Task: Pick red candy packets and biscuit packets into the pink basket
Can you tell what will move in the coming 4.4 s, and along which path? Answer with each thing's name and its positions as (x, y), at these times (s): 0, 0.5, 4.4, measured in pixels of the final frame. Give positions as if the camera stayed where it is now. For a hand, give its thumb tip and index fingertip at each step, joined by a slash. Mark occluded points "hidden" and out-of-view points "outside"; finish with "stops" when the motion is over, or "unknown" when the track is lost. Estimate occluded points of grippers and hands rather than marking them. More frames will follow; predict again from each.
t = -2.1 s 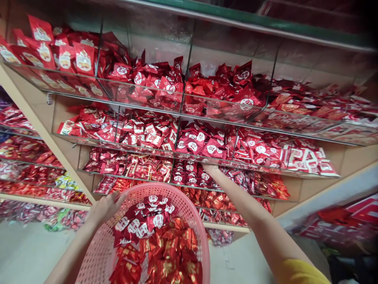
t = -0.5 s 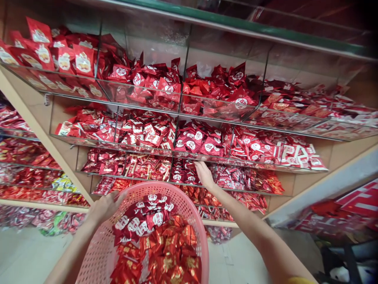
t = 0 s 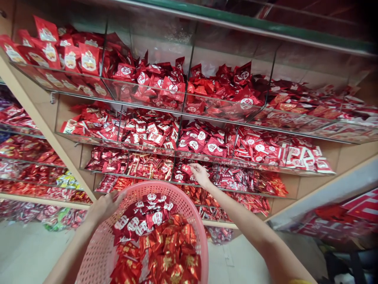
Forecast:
right hand: (191, 168)/(189, 166) (191, 169)/(187, 169) (188, 194)/(183, 192)

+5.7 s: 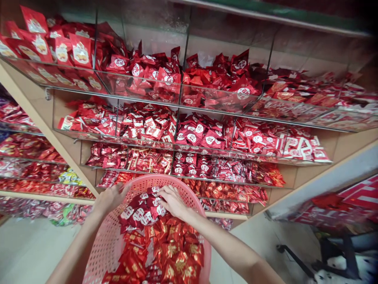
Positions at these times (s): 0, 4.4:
right hand: (159, 202)/(156, 197) (191, 163)/(191, 159)

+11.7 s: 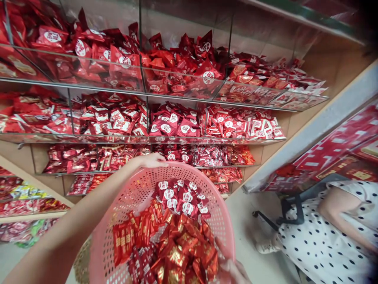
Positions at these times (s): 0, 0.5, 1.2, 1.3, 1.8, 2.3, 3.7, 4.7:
pink plastic basket: (162, 233) (168, 236) (168, 239) (168, 239) (165, 236) stops
slim orange-red and gold packets: (139, 229) (142, 228) (132, 238) (131, 237) (133, 235) hidden hidden (128, 239)
left hand: (170, 166)/(166, 168) (168, 168)/(168, 164) (165, 169)/(165, 164) (165, 169)/(165, 164) (162, 169)/(162, 161) (162, 169)/(162, 163) (160, 170)/(159, 163) (159, 170)/(158, 162)

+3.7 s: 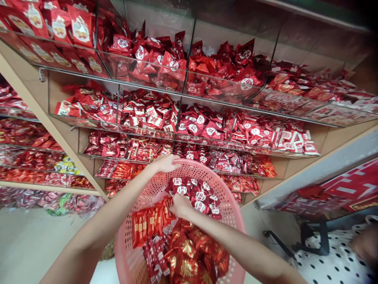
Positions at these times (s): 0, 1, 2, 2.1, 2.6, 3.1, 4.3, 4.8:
pink plastic basket: (180, 230) (180, 230) (178, 231) (178, 231) (179, 232) (179, 231) (186, 231) (169, 225)
slim orange-red and gold packets: hidden (149, 223) (150, 224) (149, 225) (151, 226) (150, 225) (161, 211) (156, 200)
left hand: (182, 166)/(180, 159) (181, 165)/(179, 158) (179, 166)/(177, 158) (179, 166)/(177, 158) (180, 166)/(179, 159) (182, 166)/(180, 160) (153, 183)/(153, 173) (156, 171)/(158, 162)

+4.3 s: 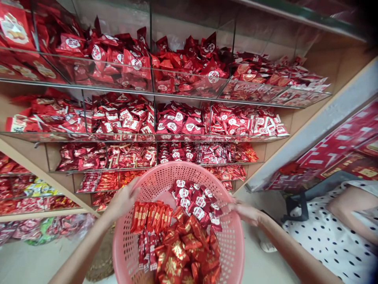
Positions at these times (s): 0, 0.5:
pink plastic basket: (178, 232) (160, 230)
slim orange-red and gold packets: (151, 217) (143, 207)
left hand: (139, 190)/(139, 179) (140, 177)/(143, 168)
right hand: (228, 211)/(217, 205) (219, 226)/(212, 220)

